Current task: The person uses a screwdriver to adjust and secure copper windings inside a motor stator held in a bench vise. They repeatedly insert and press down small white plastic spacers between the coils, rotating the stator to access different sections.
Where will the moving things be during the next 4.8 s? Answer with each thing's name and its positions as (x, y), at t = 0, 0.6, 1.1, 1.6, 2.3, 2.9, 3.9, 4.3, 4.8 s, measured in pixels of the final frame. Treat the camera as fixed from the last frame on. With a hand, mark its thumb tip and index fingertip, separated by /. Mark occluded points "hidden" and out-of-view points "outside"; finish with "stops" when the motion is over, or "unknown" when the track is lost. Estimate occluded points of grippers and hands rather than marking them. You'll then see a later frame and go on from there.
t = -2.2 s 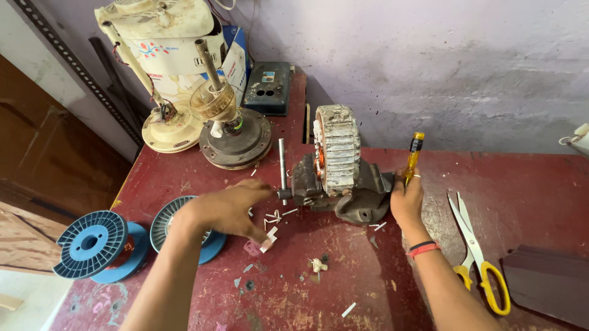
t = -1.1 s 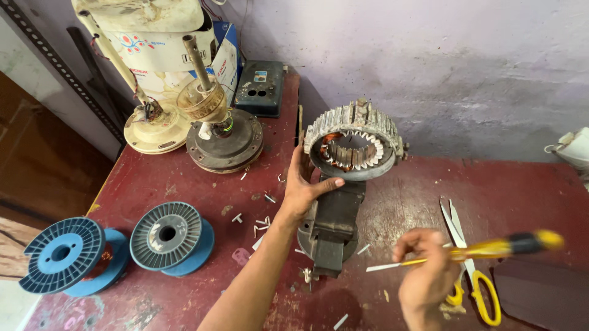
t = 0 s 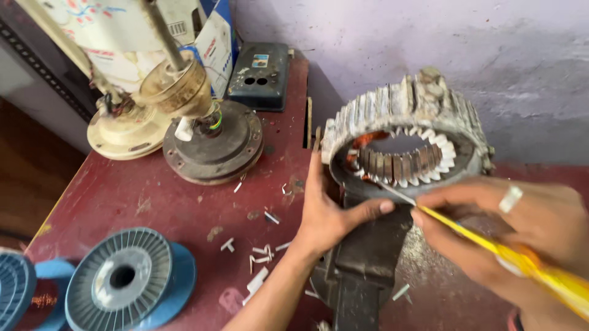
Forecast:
yellow-handled screwdriver: (515, 257) (520, 217) (508, 215) (476, 203) (484, 182) (477, 197) (496, 189) (480, 189) (488, 187)
motor stator with copper windings: (405, 140) (387, 117) (389, 114) (392, 111) (393, 111) stops
left hand: (391, 204)/(346, 134) (372, 158)/(343, 117) (368, 154)/(344, 124) (368, 160)/(343, 122) (372, 166)/(347, 122) (372, 162)/(348, 122) (370, 157)/(347, 121) (364, 154)/(346, 126) (363, 153)/(346, 125)
right hand: (428, 219)/(435, 202) (430, 183)/(436, 166) (420, 179)/(424, 162) (401, 175)/(405, 160) (409, 166)/(407, 156) (403, 176)/(405, 158) (413, 172)/(417, 151) (416, 177)/(410, 159) (416, 169)/(412, 153)

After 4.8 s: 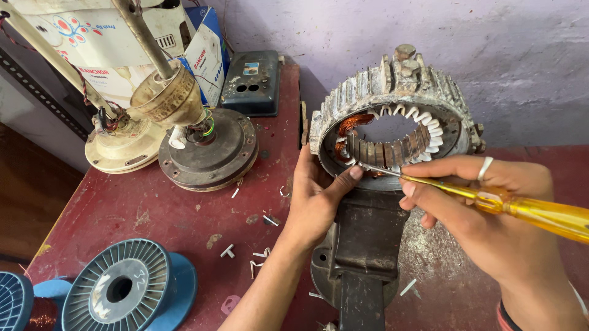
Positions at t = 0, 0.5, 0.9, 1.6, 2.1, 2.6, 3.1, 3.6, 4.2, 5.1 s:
yellow-handled screwdriver: (494, 200) (496, 197) (495, 197) (490, 205) (487, 201) (475, 220) (488, 190) (499, 188) (475, 215) (467, 239)
left hand: (359, 168)/(341, 139) (359, 168)/(343, 140) (359, 169)/(342, 139) (358, 173)/(340, 136) (356, 175)/(337, 133) (360, 170)/(340, 134) (357, 170)/(340, 134) (357, 171)/(340, 135) (348, 184)/(336, 133) (362, 170)/(340, 130)
right hand: (416, 183)/(411, 166) (415, 179)/(410, 162) (414, 180)/(409, 165) (414, 187)/(407, 172) (410, 187)/(406, 173) (400, 203)/(397, 186) (413, 179)/(406, 171) (418, 181)/(413, 167) (400, 196)/(398, 179) (404, 209)/(399, 191)

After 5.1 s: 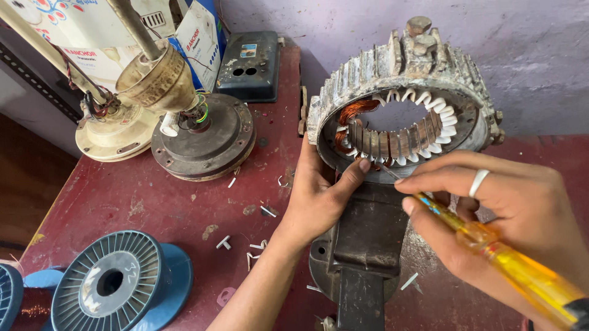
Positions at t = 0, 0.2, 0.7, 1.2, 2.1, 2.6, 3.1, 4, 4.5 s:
yellow-handled screwdriver: (480, 240) (482, 242) (489, 249) (511, 246) (508, 222) (401, 277) (536, 249) (488, 224) (407, 268)
right hand: (410, 205)/(406, 186) (409, 205)/(404, 186) (411, 210)/(412, 190) (429, 209)/(413, 183) (419, 192)/(418, 180) (373, 225)/(381, 212) (414, 196)/(429, 192) (392, 179)/(406, 175) (368, 223)/(371, 203)

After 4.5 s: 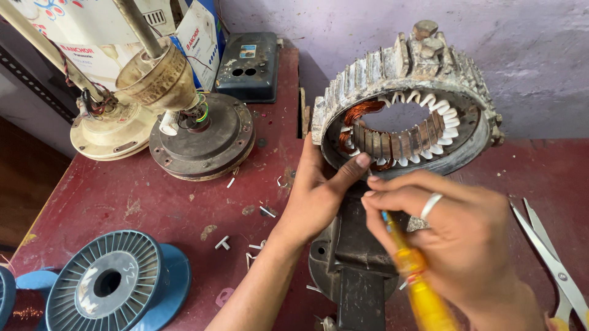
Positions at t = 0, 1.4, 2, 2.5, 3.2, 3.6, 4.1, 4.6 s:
yellow-handled screwdriver: (411, 264) (481, 250) (538, 108) (403, 99) (447, 69) (477, 49) outside (526, 67)
motor stator with copper windings: (405, 106) (406, 106) (403, 110) (408, 113) (410, 109) (417, 120) (427, 60) (417, 90)
left hand: (364, 159)/(348, 125) (370, 162)/(346, 118) (371, 159)/(344, 114) (379, 163)/(345, 115) (377, 166)/(345, 116) (368, 188)/(343, 127) (374, 132)/(360, 80) (397, 146)/(376, 85)
right hand: (371, 220)/(375, 200) (405, 208)/(411, 197) (495, 102)/(465, 85) (430, 86)/(400, 89) (430, 79)/(398, 88) (460, 73)/(424, 84) (482, 38)/(443, 52) (573, 98)/(463, 65)

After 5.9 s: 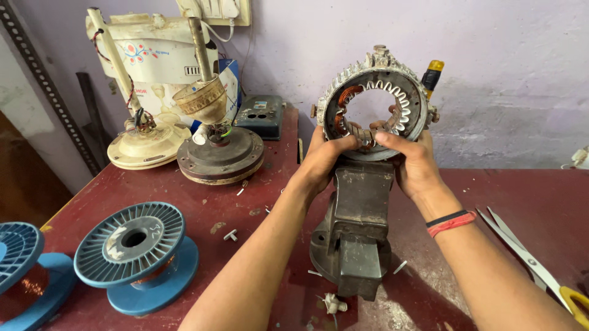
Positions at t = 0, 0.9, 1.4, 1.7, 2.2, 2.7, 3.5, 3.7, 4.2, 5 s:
yellow-handled screwdriver: (428, 85) (429, 86) (432, 88) (411, 70) (526, 55) (444, 78) (423, 81) (432, 80) (435, 84) (477, 67)
left hand: (358, 140)/(356, 126) (357, 144)/(349, 114) (358, 142)/(346, 116) (359, 143)/(348, 114) (355, 145)/(347, 116) (357, 141)/(350, 118) (355, 141)/(352, 119) (356, 141)/(356, 122) (356, 141)/(350, 118) (365, 145)/(352, 115)
right hand: (382, 136)/(381, 120) (373, 151)/(382, 117) (371, 145)/(378, 123) (441, 111)/(418, 111) (507, 57)/(485, 79) (404, 88)/(409, 102) (384, 98)/(393, 111) (392, 90)/(400, 106) (398, 92)/(403, 111) (445, 74)/(436, 94)

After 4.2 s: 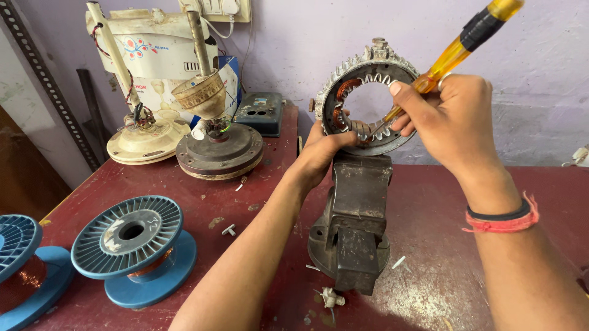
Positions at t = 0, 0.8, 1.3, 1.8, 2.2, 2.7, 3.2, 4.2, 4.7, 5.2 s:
yellow-handled screwdriver: (433, 76) (474, 57) (476, 109) (436, 99) (442, 98) (442, 97) (445, 97) (442, 102) stops
left hand: (354, 137)/(348, 115) (363, 140)/(350, 111) (362, 141)/(352, 107) (364, 139)/(355, 113) (366, 136)/(348, 109) (365, 133)/(348, 113) (330, 87)/(304, 73) (347, 139)/(361, 126) (371, 137)/(362, 137) (369, 134)/(362, 135)
right hand: (395, 85)/(400, 105) (442, 66)/(433, 86) (441, 109)/(439, 118) (406, 107)/(370, 106) (408, 104)/(377, 105) (410, 98)/(372, 102) (410, 101)/(372, 104) (407, 106)/(376, 103) (407, 105)/(379, 96) (403, 106)/(374, 101)

